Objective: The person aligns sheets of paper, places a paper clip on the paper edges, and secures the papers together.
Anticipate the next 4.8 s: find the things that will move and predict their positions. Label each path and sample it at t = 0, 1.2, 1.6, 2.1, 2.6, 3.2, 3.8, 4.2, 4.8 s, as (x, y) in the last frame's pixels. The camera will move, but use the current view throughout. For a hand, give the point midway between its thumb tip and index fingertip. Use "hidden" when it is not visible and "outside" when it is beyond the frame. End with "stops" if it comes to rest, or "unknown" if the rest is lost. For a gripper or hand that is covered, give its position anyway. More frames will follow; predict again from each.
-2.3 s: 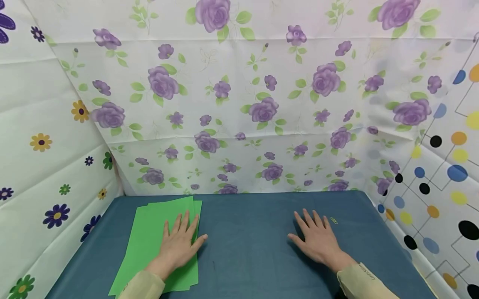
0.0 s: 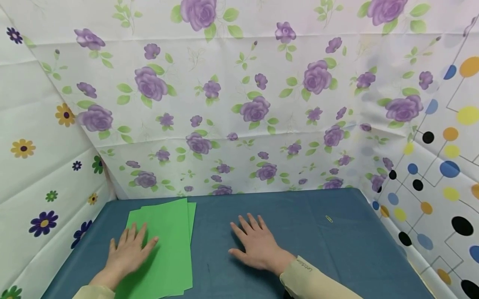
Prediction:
stack of green paper sheets: (157, 246) (157, 246) (157, 246) (154, 247) (155, 247) (164, 247) (180, 247) (194, 247) (216, 246)
left hand: (152, 227) (131, 226) (135, 234) (142, 239) unknown
right hand: (228, 234) (187, 250) (170, 260) (165, 269) (165, 270) unknown

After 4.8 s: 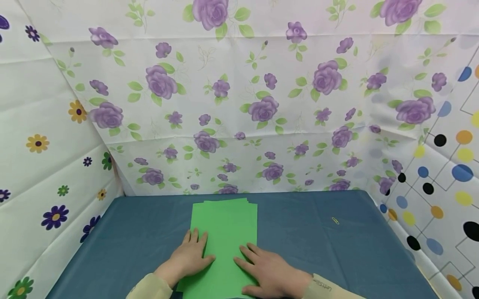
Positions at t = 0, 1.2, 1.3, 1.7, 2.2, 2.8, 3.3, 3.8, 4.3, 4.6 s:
stack of green paper sheets: (222, 245) (258, 247) stops
right hand: (236, 270) (273, 272) (275, 273) (276, 270) (286, 237) (299, 232) (299, 233) stops

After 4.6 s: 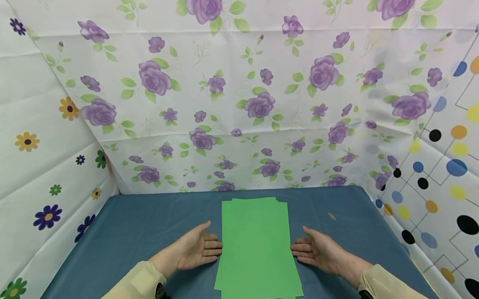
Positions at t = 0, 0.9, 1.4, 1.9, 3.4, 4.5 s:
stack of green paper sheets: (257, 243) (255, 240) (256, 238) (252, 236) (253, 232) (250, 243)
right hand: (294, 233) (288, 234) (287, 234) (281, 235) (257, 236) (275, 234)

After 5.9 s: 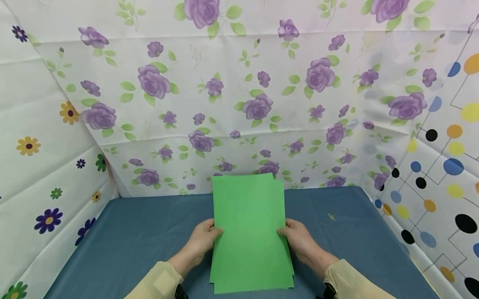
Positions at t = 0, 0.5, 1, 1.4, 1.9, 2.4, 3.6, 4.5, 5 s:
stack of green paper sheets: (250, 231) (249, 216) (248, 204) (248, 194) (249, 188) (249, 192) (249, 196) stops
left hand: (220, 223) (218, 210) (217, 202) (219, 198) (221, 194) (220, 195) (220, 203) (217, 191) (216, 182)
right hand: (275, 222) (273, 211) (272, 204) (271, 200) (271, 196) (271, 198) (270, 202) (273, 193) (273, 185)

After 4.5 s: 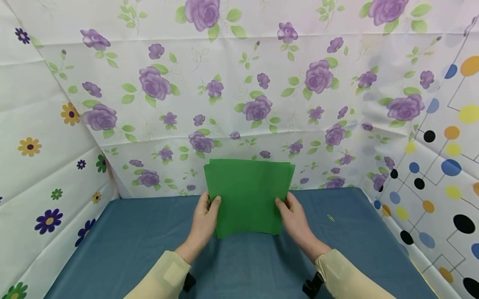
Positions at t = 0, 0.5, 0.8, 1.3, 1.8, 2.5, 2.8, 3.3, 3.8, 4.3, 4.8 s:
right hand: (273, 193) (273, 186) (275, 186) (275, 181) (273, 161) (264, 162) (245, 164) (211, 173) (248, 164) (283, 161) (275, 187)

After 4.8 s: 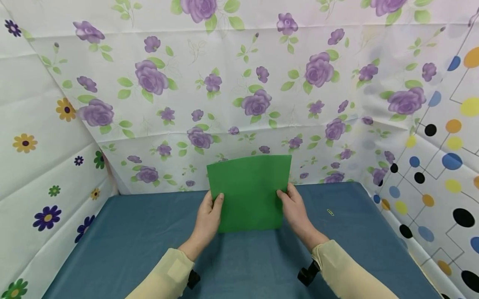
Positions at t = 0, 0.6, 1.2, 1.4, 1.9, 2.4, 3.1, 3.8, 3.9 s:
stack of green paper sheets: (250, 196) (249, 194) (252, 206) (253, 211) (253, 226) (254, 232) (253, 233) (254, 237) (254, 237)
left hand: (221, 189) (223, 190) (224, 192) (224, 196) (226, 210) (227, 218) stops
right hand: (275, 183) (273, 185) (277, 189) (277, 193) (275, 206) (275, 212) (273, 213) stops

